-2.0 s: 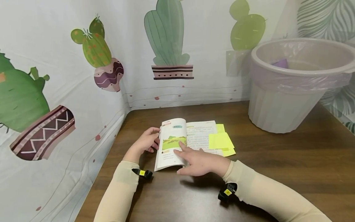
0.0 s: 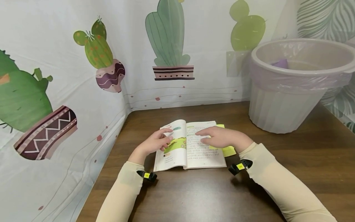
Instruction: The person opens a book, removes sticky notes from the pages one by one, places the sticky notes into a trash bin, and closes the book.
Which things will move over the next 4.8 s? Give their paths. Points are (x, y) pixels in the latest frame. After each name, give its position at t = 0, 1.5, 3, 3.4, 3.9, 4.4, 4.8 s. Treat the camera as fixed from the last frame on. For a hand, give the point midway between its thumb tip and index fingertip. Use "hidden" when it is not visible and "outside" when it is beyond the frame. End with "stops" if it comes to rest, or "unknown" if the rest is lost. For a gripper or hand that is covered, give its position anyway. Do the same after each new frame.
left hand: (170, 135) (171, 135) (176, 123) (184, 115) (199, 112) (205, 120) (206, 128)
right hand: (194, 138) (203, 146) unknown

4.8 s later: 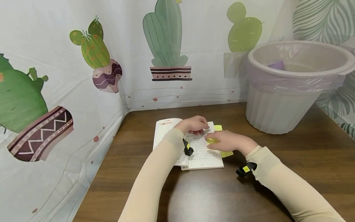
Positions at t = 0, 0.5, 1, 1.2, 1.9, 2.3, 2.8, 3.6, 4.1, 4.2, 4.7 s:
right hand: (202, 142) (205, 138) (208, 133) (210, 133) (214, 134) (212, 135) (210, 136) (209, 138) stops

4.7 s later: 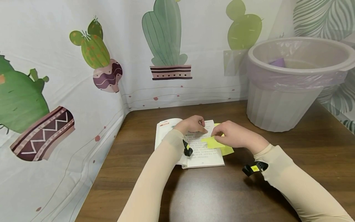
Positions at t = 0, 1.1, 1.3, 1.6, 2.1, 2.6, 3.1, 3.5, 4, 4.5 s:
yellow sticky note: (214, 142) (208, 142) (210, 144) (210, 144) (210, 137) (209, 134) (211, 127) (213, 125) (211, 124) (217, 122)
right hand: (209, 138) (208, 139) (209, 137) (209, 136) (208, 131) (208, 130) (211, 124) (213, 122) (213, 121) (218, 117)

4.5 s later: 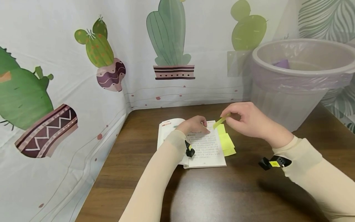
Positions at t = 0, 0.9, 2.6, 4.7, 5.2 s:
yellow sticky note: (220, 122) (245, 77) hidden hidden (286, 68)
right hand: (221, 117) (248, 69) unknown

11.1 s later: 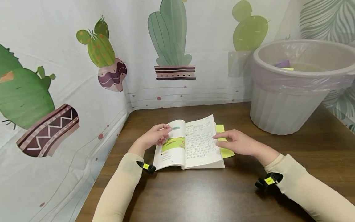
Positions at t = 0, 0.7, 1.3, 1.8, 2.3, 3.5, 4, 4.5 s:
left hand: (168, 130) (163, 131) (163, 132) (159, 129) (155, 127) (159, 134) stops
right hand: (210, 140) (193, 129) (174, 132) (166, 149) (169, 162) (174, 165) (178, 162) (182, 157)

